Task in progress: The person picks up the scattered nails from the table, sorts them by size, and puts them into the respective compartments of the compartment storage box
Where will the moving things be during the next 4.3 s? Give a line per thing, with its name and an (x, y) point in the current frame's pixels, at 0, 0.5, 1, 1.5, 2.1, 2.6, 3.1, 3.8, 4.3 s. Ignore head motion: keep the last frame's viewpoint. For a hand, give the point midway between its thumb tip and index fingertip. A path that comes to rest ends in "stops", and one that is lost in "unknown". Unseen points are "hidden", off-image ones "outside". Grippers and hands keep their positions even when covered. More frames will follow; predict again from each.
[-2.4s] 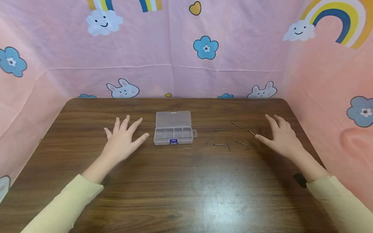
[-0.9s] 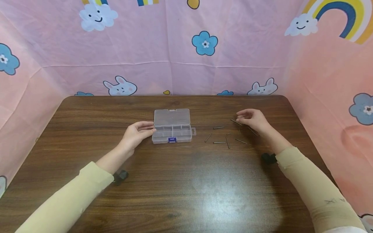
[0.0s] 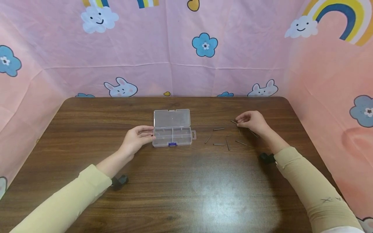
metal nail: (235, 123) (235, 122) (230, 119) (216, 118) (191, 124) (180, 129) (181, 132) stops
right hand: (230, 123) (230, 122) (225, 119) (211, 118) (187, 124) (177, 129) (175, 131) (182, 126) (199, 123)

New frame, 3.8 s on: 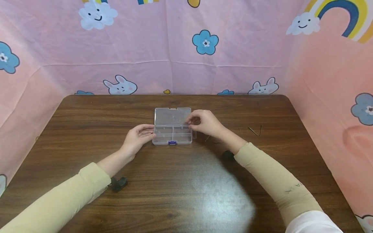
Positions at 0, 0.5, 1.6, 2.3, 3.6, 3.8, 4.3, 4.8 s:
metal nail: hidden hidden (218, 127) (218, 125) (188, 124) (184, 127) (181, 130) (181, 133)
right hand: (182, 124) (199, 121) (212, 126) (212, 125) (184, 124) (179, 127) stops

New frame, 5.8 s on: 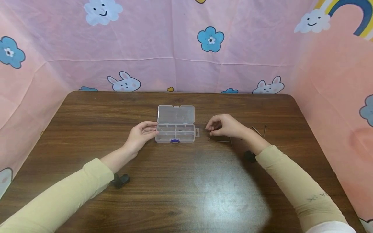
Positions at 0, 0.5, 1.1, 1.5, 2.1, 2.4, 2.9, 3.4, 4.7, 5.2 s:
metal nail: (211, 137) (212, 136) (211, 135) (208, 130) (193, 123) (188, 124) (183, 126) (184, 129) stops
right hand: (202, 132) (205, 134) (205, 134) (203, 130) (189, 123) (182, 124) (179, 126) (180, 128) (205, 128) (212, 136)

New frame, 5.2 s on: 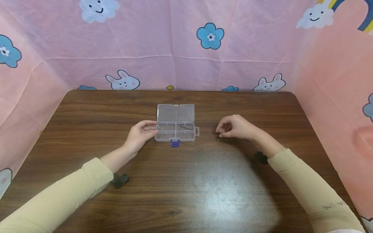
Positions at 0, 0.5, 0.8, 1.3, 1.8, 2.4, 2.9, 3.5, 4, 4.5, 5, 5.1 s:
metal nail: (223, 140) (222, 140) (221, 139) (220, 138) (213, 128) (195, 121) (185, 122) (183, 124) (183, 126) stops
right hand: (212, 135) (214, 140) (214, 140) (214, 137) (208, 128) (190, 122) (181, 121) (177, 124) (177, 125) (186, 120) (200, 118) (204, 119)

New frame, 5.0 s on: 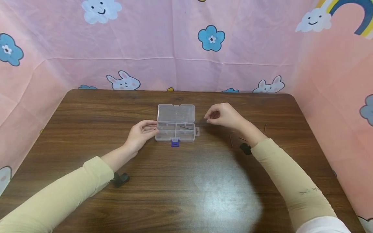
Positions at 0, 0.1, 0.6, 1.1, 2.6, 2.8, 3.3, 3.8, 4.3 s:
metal nail: (231, 140) (231, 140) (231, 140) (231, 140) (226, 139) (224, 135) (209, 123) (193, 121) (185, 126)
right hand: (201, 120) (204, 121) (217, 126) (223, 136) (222, 138) (219, 135) (205, 123) (189, 122) (180, 126)

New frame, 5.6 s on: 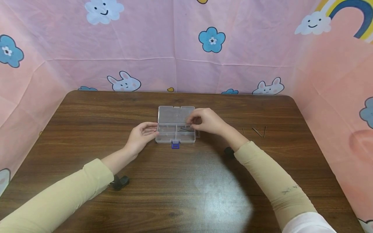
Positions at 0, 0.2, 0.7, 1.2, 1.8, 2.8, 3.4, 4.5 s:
metal nail: (245, 141) (245, 141) (245, 141) (245, 141) (245, 141) (244, 141) (236, 135) (192, 128)
right hand: (184, 125) (191, 122) (213, 119) (231, 126) (238, 135) (239, 141) (231, 135) (189, 128)

